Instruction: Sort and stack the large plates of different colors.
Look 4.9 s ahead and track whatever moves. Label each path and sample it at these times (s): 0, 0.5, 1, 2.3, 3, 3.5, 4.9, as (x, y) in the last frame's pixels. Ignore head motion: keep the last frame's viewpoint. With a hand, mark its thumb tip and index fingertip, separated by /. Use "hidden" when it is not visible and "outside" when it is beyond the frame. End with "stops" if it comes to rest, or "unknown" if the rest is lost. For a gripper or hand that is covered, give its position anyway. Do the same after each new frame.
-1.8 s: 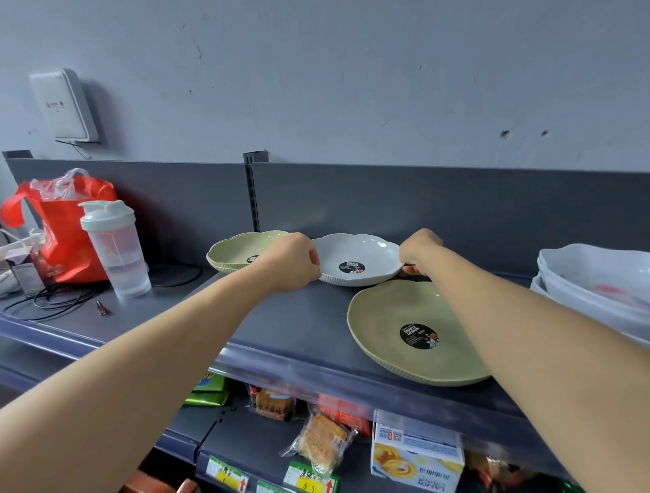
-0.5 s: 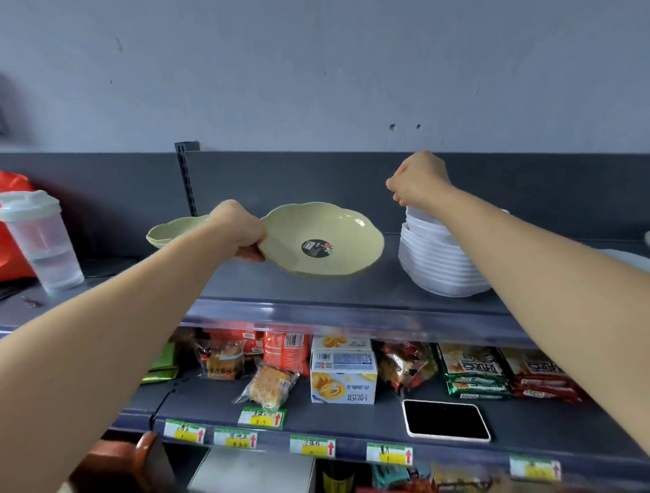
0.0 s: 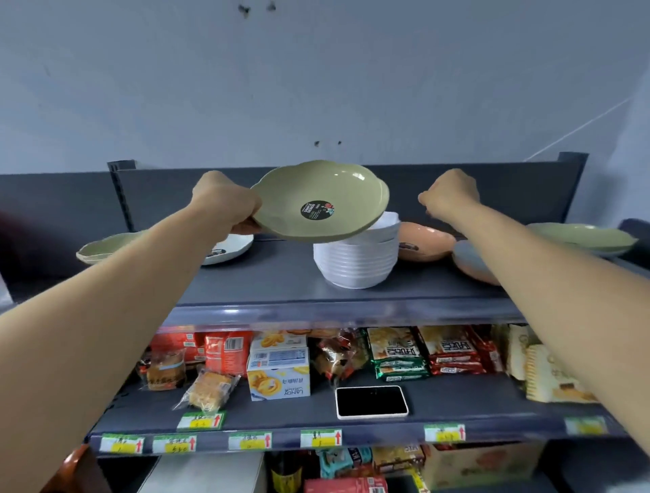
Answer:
green scalloped plate: (319, 201) (432, 257) (435, 277) (433, 279) (364, 237) (198, 242) (124, 228)
gray scalloped plate: (471, 256) (471, 256) (520, 261) (529, 263) (432, 167) (261, 170) (224, 242)
left hand: (247, 212)/(248, 206) (368, 234)/(370, 234) (380, 248)/(381, 247) (382, 252)/(385, 251) (298, 223)/(301, 226) (114, 238)/(115, 239) (66, 236)/(70, 236)
right hand: (431, 199)/(431, 201) (547, 254)/(549, 253) (569, 271)/(572, 267) (586, 259)/(590, 255) (495, 178)/(497, 169) (312, 168)/(311, 160) (213, 209)/(208, 207)

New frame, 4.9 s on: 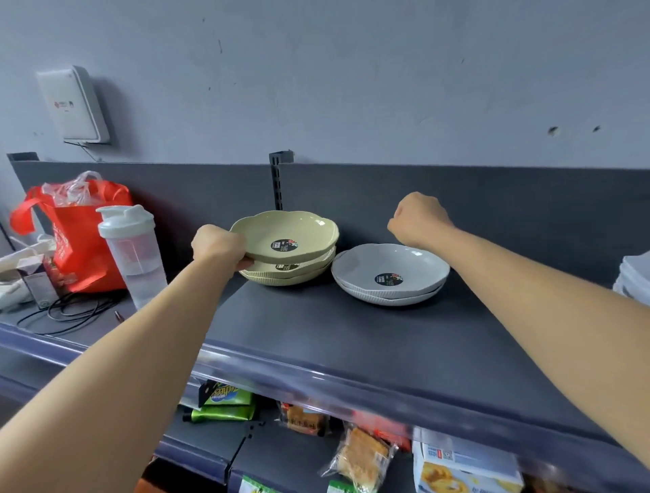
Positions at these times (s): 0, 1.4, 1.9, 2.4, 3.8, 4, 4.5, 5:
green scalloped plate: (284, 237) hidden hidden hidden hidden hidden (299, 256) (299, 256)
left hand: (232, 247)/(237, 248) outside outside outside outside outside outside outside
right hand: (407, 227)/(407, 227) outside outside outside outside outside outside outside

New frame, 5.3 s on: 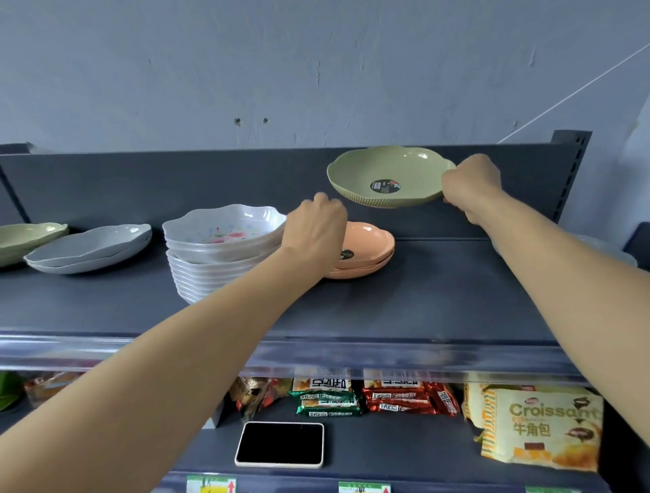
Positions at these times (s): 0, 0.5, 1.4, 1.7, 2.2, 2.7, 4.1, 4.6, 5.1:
green scalloped plate: (391, 177) (268, 128) outside outside outside outside stops
gray scalloped plate: (604, 250) (604, 250) (604, 250) (604, 250) (604, 250) (604, 250) (548, 247) (382, 119) (154, 159)
left hand: (317, 223)/(324, 213) (167, 158)/(171, 160) outside outside outside (45, 218)/(70, 206) (430, 259)/(440, 255) (289, 167)/(298, 155) (32, 196)/(51, 192)
right hand: (457, 184)/(451, 181) (351, 129)/(345, 125) (70, 185)/(75, 180) (42, 210)/(31, 213) (35, 223)/(37, 226) (134, 169)/(126, 180) (578, 263)/(568, 255) (419, 142)/(414, 134) (179, 163)/(179, 156)

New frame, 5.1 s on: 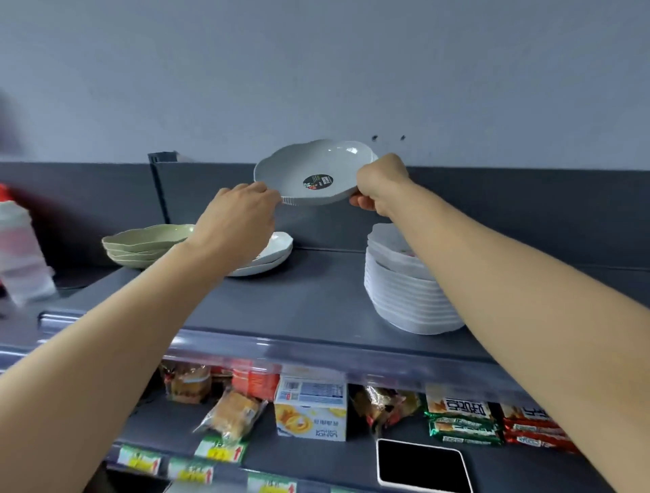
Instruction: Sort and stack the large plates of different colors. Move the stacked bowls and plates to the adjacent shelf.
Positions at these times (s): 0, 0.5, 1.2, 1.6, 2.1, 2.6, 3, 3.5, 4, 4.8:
gray scalloped plate: (316, 173) (248, 234) (248, 245) (237, 248) stops
stack of white floral bowls: (408, 285) (408, 285) (408, 285) (408, 285) (408, 285) (421, 278) (421, 277) (403, 274) (380, 268) (393, 257)
left hand: (266, 206)/(271, 202) (192, 247)/(204, 240) (218, 252)/(225, 246) (312, 226)/(314, 226) (387, 227)/(363, 241) (382, 236)/(360, 241) (392, 236)/(372, 240) (370, 232)/(371, 252) (351, 229)/(347, 247) (372, 227)/(357, 233)
right hand: (371, 179)/(362, 172) (290, 234)/(288, 232) (275, 236)/(283, 247) (368, 187)/(368, 193) (471, 236)/(489, 237) (495, 254)/(490, 260) (466, 249)/(474, 265) (431, 242)/(443, 268) (403, 228)/(412, 256) (419, 225)/(415, 247)

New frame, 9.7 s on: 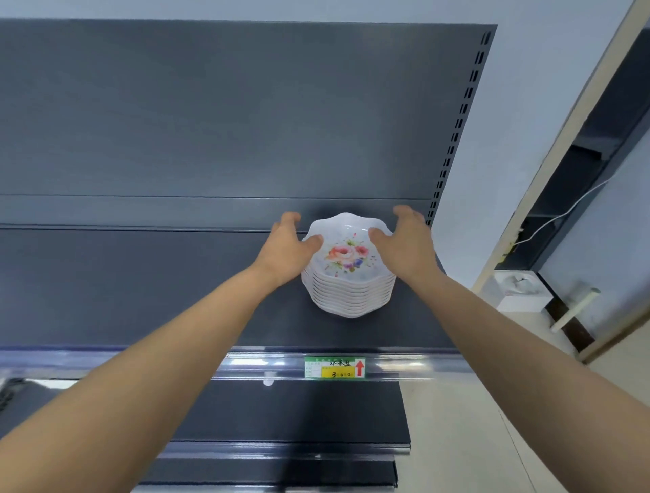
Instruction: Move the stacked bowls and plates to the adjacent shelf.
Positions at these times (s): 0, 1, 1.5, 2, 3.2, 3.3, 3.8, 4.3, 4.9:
right hand: (372, 227)/(395, 208) outside unknown

